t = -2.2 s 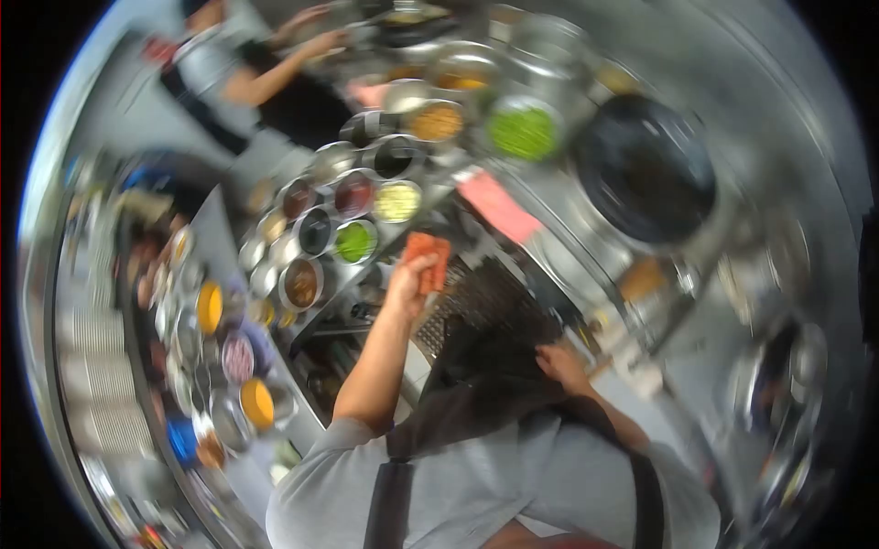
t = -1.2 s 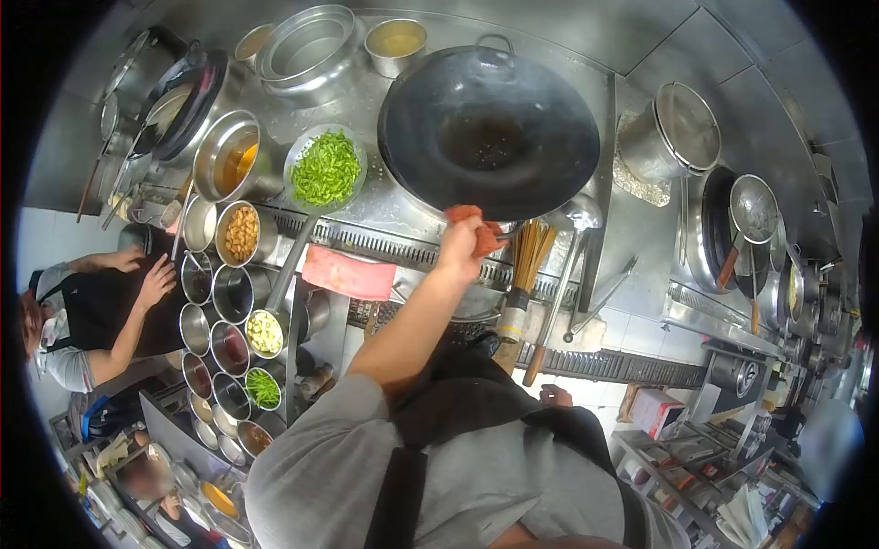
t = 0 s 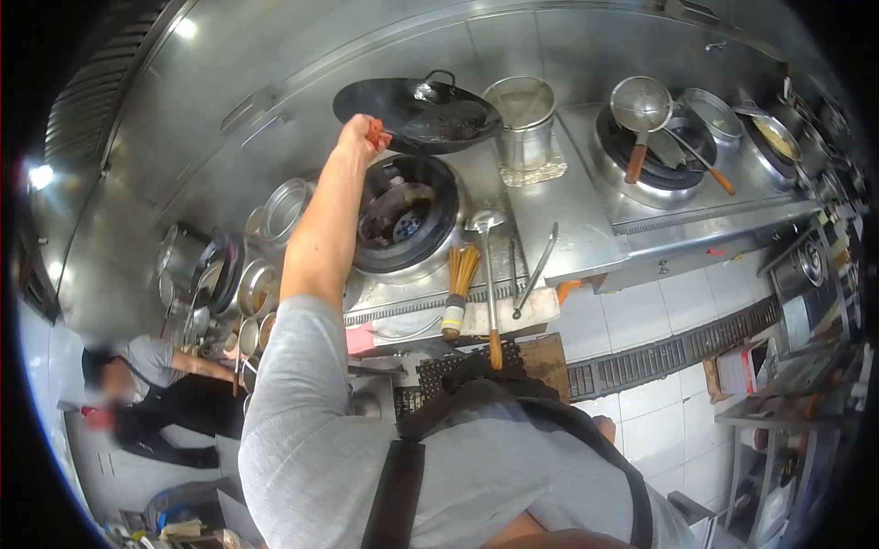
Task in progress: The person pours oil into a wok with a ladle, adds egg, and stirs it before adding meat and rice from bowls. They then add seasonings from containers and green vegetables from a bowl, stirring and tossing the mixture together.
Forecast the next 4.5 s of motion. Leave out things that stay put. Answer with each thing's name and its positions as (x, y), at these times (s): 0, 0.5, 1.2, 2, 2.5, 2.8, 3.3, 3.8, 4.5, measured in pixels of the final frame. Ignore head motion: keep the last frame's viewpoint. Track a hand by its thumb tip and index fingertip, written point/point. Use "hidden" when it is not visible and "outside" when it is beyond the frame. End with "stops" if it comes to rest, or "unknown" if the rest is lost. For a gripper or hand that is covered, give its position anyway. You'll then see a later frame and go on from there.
small orange-red cloth: (376, 133) (433, 40) (345, 268) (351, 334) (341, 333) stops
large black wok: (418, 114) (456, 58) (381, 211) (391, 206) stops
long steel ladle with wooden handle: (489, 281) (489, 281) (489, 281) (440, 228) (264, 274) (264, 281) (272, 262) (382, 180) (443, 213)
left hand: (375, 116)/(381, 120) (424, 28)/(431, 35) (340, 252)/(343, 248) (342, 328)/(326, 318) (330, 341)/(315, 336) (372, 421)/(369, 420) (403, 457)/(407, 461) (445, 375)/(446, 375) (506, 353)/(508, 345)
right hand: (592, 420)/(591, 421) (578, 464)/(578, 467) (576, 353)/(575, 348) (446, 301)/(454, 294) (273, 276)/(270, 268) (265, 280)/(267, 274) (285, 263)/(289, 259) (401, 206)/(401, 190) (478, 262)/(475, 238)

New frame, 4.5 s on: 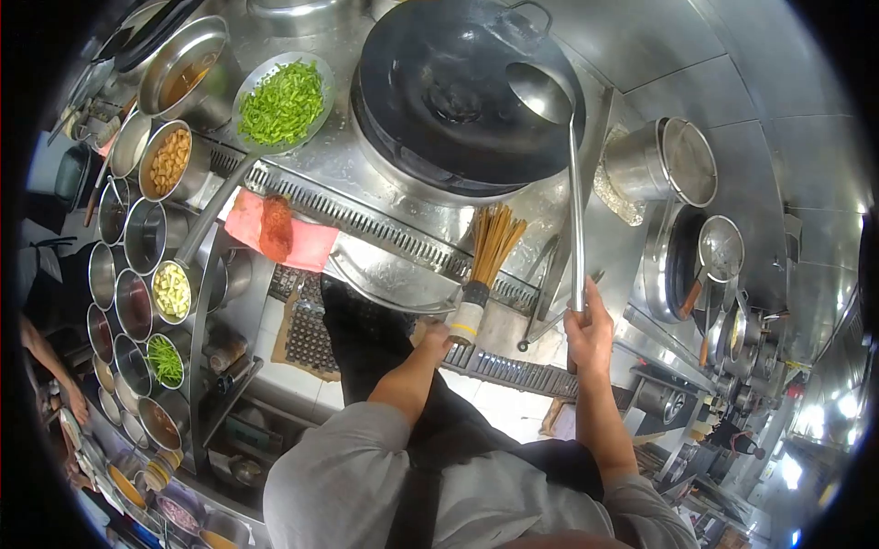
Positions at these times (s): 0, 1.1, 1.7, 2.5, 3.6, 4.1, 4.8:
long steel ladle with wooden handle: (575, 206) (568, 197) (199, 75) (511, 25) (561, 192) (522, 163) (348, 43)
left hand: (443, 323)/(448, 314) (419, 331)/(417, 325) (257, 376)/(258, 378) (363, 225)/(358, 192) (309, 449)/(302, 447) (338, 466)/(340, 464) (289, 414)/(289, 411)
right hand: (571, 313)/(587, 279) (559, 319)/(577, 280) (213, 99)/(213, 79) (529, 116)/(533, 85) (539, 277)/(554, 242) (524, 240)/(531, 209) (375, 133)/(376, 93)

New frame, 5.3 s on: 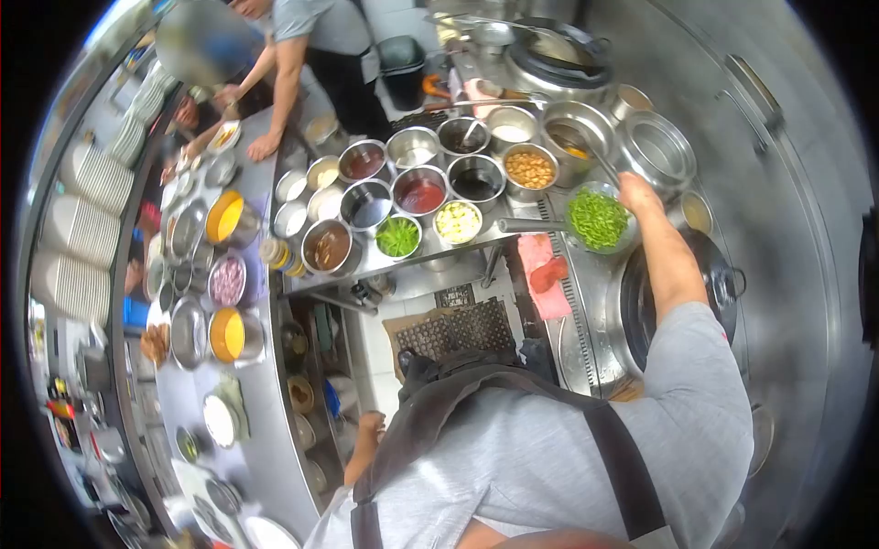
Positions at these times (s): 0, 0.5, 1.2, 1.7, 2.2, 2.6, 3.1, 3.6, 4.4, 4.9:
long steel ladle with wooden handle: (604, 165) (615, 167) (605, 214) (412, 310) (316, 390) (308, 395) (246, 363) (230, 358) (218, 348) (216, 354)
left hand: (384, 411)/(385, 410) (387, 408)/(385, 412) (307, 370)/(318, 373) (231, 355)/(236, 355) (216, 354)/(217, 353) (217, 355)/(219, 355) (225, 357)/(232, 358) (229, 358)/(234, 359) (258, 409)/(255, 407) (263, 406)/(259, 405)
right hand: (626, 190)/(622, 180) (628, 220)/(631, 194) (611, 269)/(606, 257) (477, 397)/(474, 364) (362, 451)/(361, 422) (350, 454)/(350, 422) (293, 414)/(282, 380) (250, 378)/(245, 354) (221, 365)/(237, 350) (229, 381)/(237, 360)

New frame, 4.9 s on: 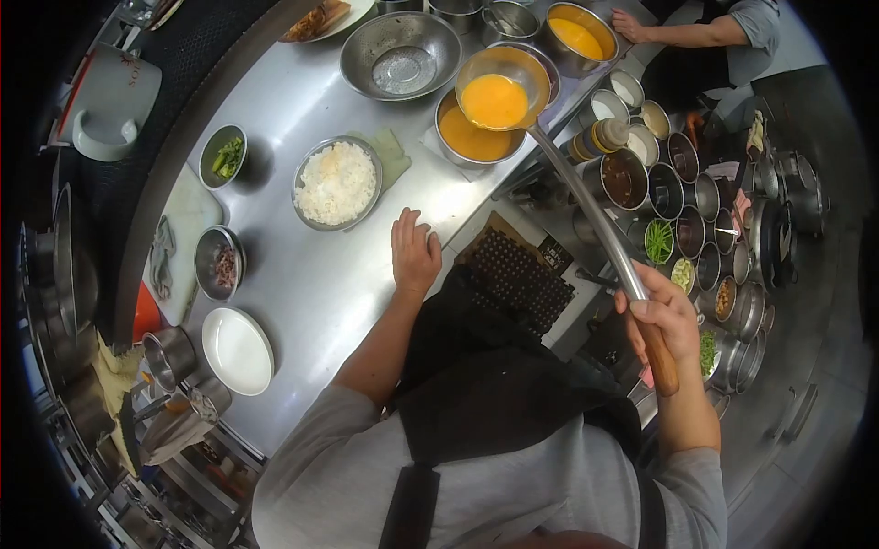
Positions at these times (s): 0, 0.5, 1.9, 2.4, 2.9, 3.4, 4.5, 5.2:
long steel ladle with wooden handle: (588, 206) (580, 212) (677, 493) (661, 501) (668, 513) (640, 484) hidden hidden
small steel meat bowl: (220, 262) (220, 262) hidden hidden hidden hidden (224, 244) (184, 231)
left hand: (433, 232)/(428, 226) (433, 232)/(429, 227) (546, 306)/(554, 296) (540, 327)/(532, 323) (571, 307)/(565, 303) (530, 325)/(523, 319) (224, 256)/(224, 246) (188, 254)/(190, 245)
right hand: (640, 304)/(621, 260) (636, 304)/(612, 262) (647, 530)/(649, 510) (642, 508)/(646, 503) (641, 515)/(648, 517) (605, 487)/(607, 487) (612, 452)/(613, 454) (596, 470)/(593, 475)

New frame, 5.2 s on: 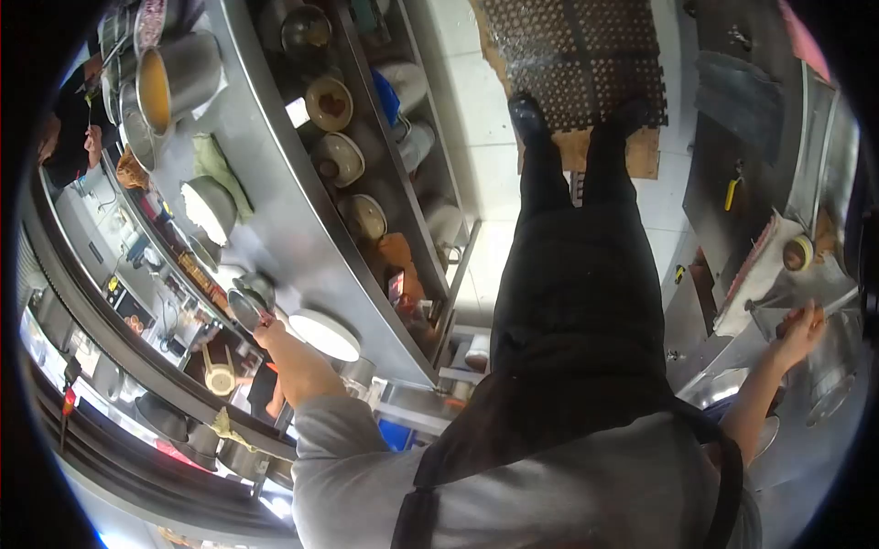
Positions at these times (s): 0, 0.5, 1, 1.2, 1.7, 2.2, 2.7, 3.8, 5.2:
long steel ladle with wooden handle: hidden (845, 295) (840, 298) (845, 302) (842, 303) (864, 285) hidden (860, 283) (846, 309)
small steel meat bowl: (249, 307) (253, 293) (276, 284) (281, 283) (283, 282) (290, 269) (653, 140) (658, 136) hidden
left hand: (262, 316)/(259, 309) (275, 309)/(276, 307) (300, 295)/(305, 281) (296, 300)/(308, 277) (297, 307)/(314, 285) (319, 272)/(318, 257) (663, 120)/(675, 94) (661, 114)/(675, 100) unknown
right hand: (810, 296)/(807, 305) (815, 292)/(809, 298) (814, 302)/(813, 307) (813, 302)/(812, 302) (812, 303)/(811, 295) (821, 313)/(821, 310) (844, 340)/(849, 333) (834, 341)/(839, 330) (795, 392)/(813, 391)

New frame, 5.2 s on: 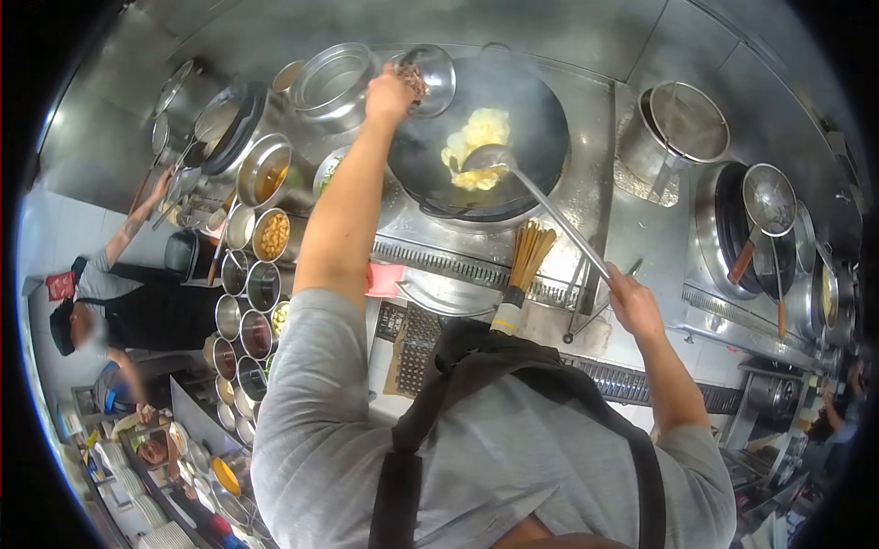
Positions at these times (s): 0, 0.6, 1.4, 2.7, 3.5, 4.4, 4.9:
long steel ladle with wooden handle: (555, 215) (573, 198) (526, 199) (526, 199) (509, 186) (493, 187) (502, 201)
small steel meat bowl: (426, 80) (468, 124) (397, 442) outside outside hidden hidden
steel bowl of white rice: outside outside outside outside (344, 510) (341, 309) (327, 287)
left hand: (405, 82)/(388, 68) (449, 135)/(456, 100) (401, 477)/(400, 472) outside (361, 526)/(352, 525) (325, 336)/(318, 327) (305, 309)/(303, 297)
right hand: (613, 291)/(611, 262) (621, 286)/(623, 258) (443, 392)/(429, 386) (439, 447)/(430, 440) (519, 258)/(519, 228) (504, 244)/(506, 227) (502, 277)/(514, 251)

